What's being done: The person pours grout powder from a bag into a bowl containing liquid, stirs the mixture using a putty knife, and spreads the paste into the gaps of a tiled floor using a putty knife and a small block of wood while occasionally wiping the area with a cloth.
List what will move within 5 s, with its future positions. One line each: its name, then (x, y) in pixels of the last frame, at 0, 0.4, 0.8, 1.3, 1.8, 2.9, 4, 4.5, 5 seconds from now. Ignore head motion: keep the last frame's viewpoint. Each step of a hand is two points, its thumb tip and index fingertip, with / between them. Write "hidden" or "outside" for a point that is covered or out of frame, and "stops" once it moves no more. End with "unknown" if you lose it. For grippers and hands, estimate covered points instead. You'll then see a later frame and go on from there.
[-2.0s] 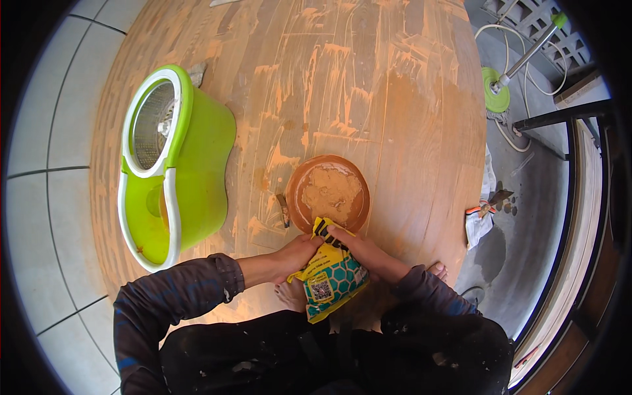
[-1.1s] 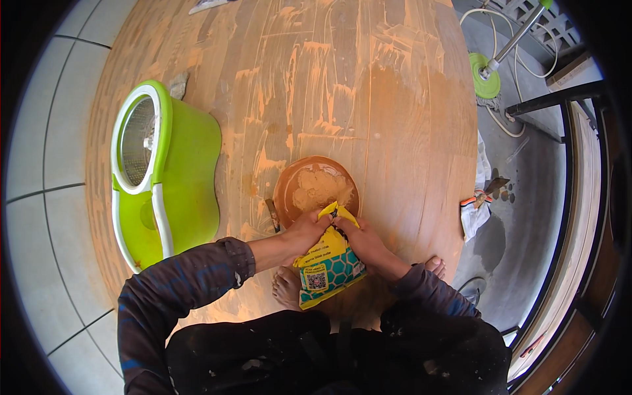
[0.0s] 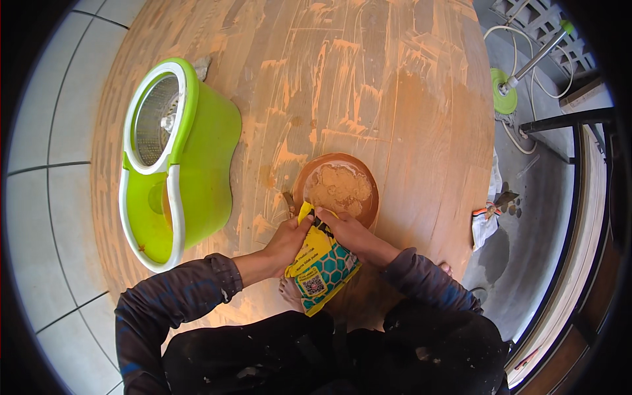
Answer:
yellow and teal grout bag: (322, 261) (331, 268) (332, 262) (370, 259) (453, 237) (323, 269) (349, 245) (328, 237) (330, 240)
left hand: (310, 216)/(320, 226) (320, 226)/(323, 237) (313, 247)/(306, 247) (325, 261)/(332, 250) (342, 245)/(343, 231) (308, 225)/(315, 241) (350, 208)/(353, 217) (314, 193)/(327, 209) (314, 206)/(321, 218)
right hand: (321, 213)/(311, 226) (332, 227)/(324, 242) (342, 263)/(341, 253) (391, 281)/(390, 253) (476, 236)/(467, 237) (314, 229)/(310, 241) (353, 207)/(349, 219) (319, 202)/(319, 208) (314, 213)/(316, 215)

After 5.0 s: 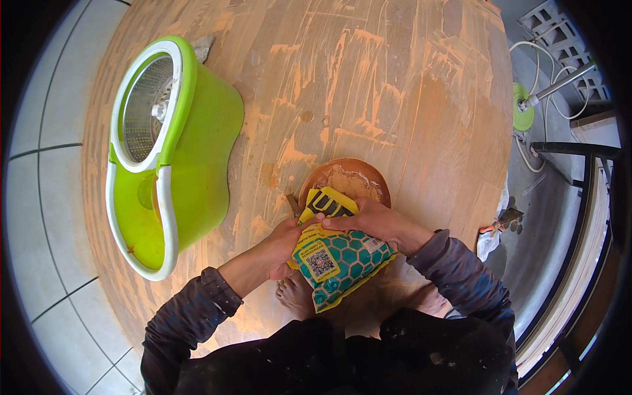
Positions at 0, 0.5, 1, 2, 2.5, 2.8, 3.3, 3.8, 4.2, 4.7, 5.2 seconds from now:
yellow and teal grout bag: (337, 252) (339, 250) (361, 251) (369, 252) (354, 277) (351, 277) (337, 256) (348, 240) (355, 272) (351, 289) (347, 291)
left hand: (322, 214)/(327, 226) (323, 216)/(327, 221) (348, 214)/(346, 227) (366, 223)/(366, 225) (354, 243)/(358, 253) (344, 234)/(351, 245) (312, 219)/(329, 225) (331, 197)/(346, 207) (351, 231)/(359, 240) (340, 255)/(345, 262) (345, 254)/(351, 267)
right hand: (323, 224)/(323, 223) (330, 210)/(328, 214) (359, 238)/(352, 232) (370, 217)/(362, 229) (355, 231)/(347, 249) (351, 229)/(345, 241) (320, 205)/(318, 210) (342, 188)/(338, 200) (359, 245)/(353, 243) (346, 260)/(342, 261) (346, 248)/(340, 254)

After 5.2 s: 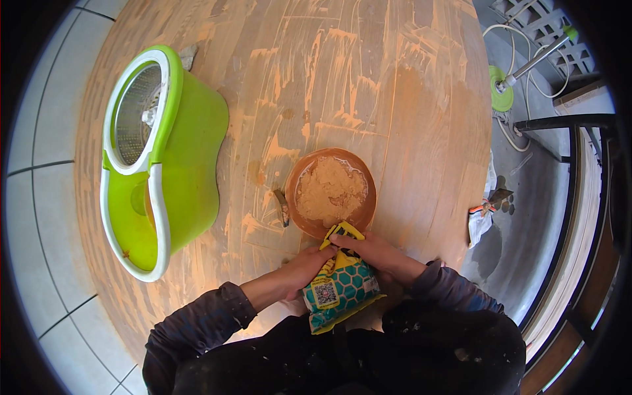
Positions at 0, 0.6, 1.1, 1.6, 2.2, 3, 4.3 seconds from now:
yellow and teal grout bag: (341, 281) (358, 272) (359, 260) (348, 233) (324, 225) (329, 246) (347, 259)
left hand: (335, 244)/(343, 258) (348, 233)/(360, 249) (353, 215)/(362, 227) (340, 188)/(348, 195) (314, 189)/(319, 192) (306, 222)/(319, 227) (320, 241)/(320, 241)
right hand: (334, 238)/(330, 245) (361, 224)/(354, 237) (364, 210)/(358, 222) (350, 182)/(343, 194) (315, 177)/(312, 188) (305, 204)/(315, 207) (352, 240)/(350, 235)

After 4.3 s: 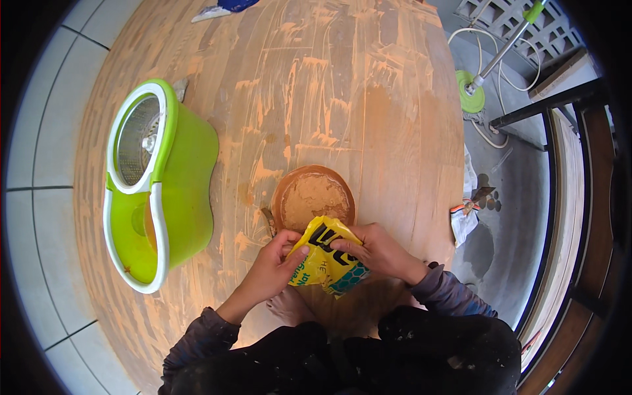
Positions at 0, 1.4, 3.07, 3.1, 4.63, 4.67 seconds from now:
yellow and teal grout bag: (327, 257) (481, 119) (456, 125) stops
putty knife with green handle: hidden hidden (332, 219) (335, 222) (332, 201) (332, 201)
small flat stained scraper block: hidden hidden (271, 230) (270, 230) (303, 239) (318, 234)
left hand: (305, 248)/(306, 249) (270, 236)/(270, 231) (275, 242)/(260, 216) (274, 241)/(259, 215) (228, 290)/(216, 249) (207, 286)/(195, 252)
right hand: (334, 245)/(333, 242) (487, 144)/(489, 141) (359, 236)/(340, 216) (361, 239)/(342, 220) (318, 245)/(307, 233) (327, 241)/(318, 229)

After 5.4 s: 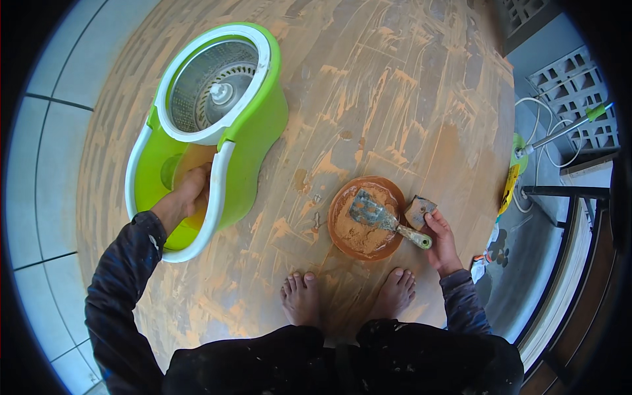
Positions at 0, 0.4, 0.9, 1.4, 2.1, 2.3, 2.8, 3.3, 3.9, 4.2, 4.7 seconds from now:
putty knife with green handle: (386, 219) (386, 219) (386, 219) (386, 219) (386, 219) (386, 219) (347, 213) (357, 200) (370, 225) (363, 242) (354, 214)
small flat stained scraper block: (420, 211) (383, 206) (403, 200) (390, 209) (337, 216) (335, 220) (296, 230) (290, 227) stops
left hand: (215, 166)/(230, 169) (195, 158)/(199, 164) (196, 166)/(210, 193) (313, 213)/(323, 208) (329, 249)/(317, 226) (314, 238)/(300, 217) (291, 237)/(292, 240) (279, 229)/(286, 225) stops
right hand: (428, 213)/(422, 207) (394, 209)/(386, 201) (413, 204)/(410, 201) (400, 214)/(401, 209) (343, 228)/(349, 221) (352, 230)/(358, 218) (370, 237)/(367, 214) (382, 235)/(372, 203) (391, 256)/(386, 228) (386, 268)/(374, 244) (381, 244)/(372, 215)

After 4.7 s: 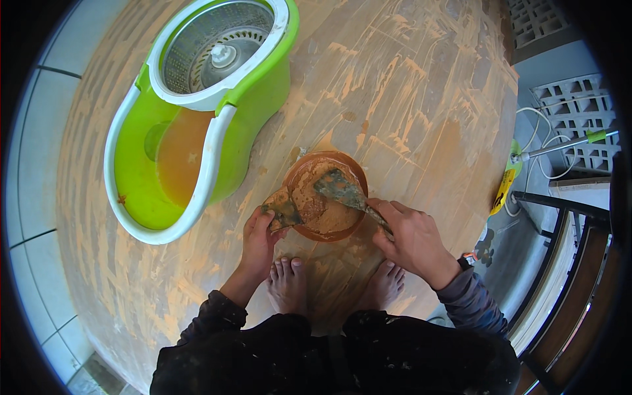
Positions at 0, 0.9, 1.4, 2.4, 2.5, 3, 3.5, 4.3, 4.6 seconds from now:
yellow and teal grout bag: (504, 190) (504, 190) (504, 190) (519, 208) (474, 231) (288, 263) (290, 264) (287, 235) (290, 232)
putty knife with green handle: (357, 199) (348, 173) stops
small flat stained scraper block: (280, 208) (271, 207) (276, 212) (300, 252) (298, 251) hidden hidden hidden hidden
left hand: (270, 211)/(277, 205) (258, 210)/(267, 201) (267, 215)/(269, 209) (303, 258)/(297, 238) (308, 262)/(304, 231) (280, 299)/(282, 274) (277, 278)/(281, 266) (263, 237)/(275, 234) (259, 226)/(277, 231)
right hand: (382, 234)/(375, 203) (364, 204)/(364, 181) (485, 207)/(501, 210) (558, 238)/(561, 225) (520, 241)/(519, 226) (306, 237)/(297, 241) (306, 244)/(296, 250) (305, 205)/(296, 220) (308, 198)/(299, 216)

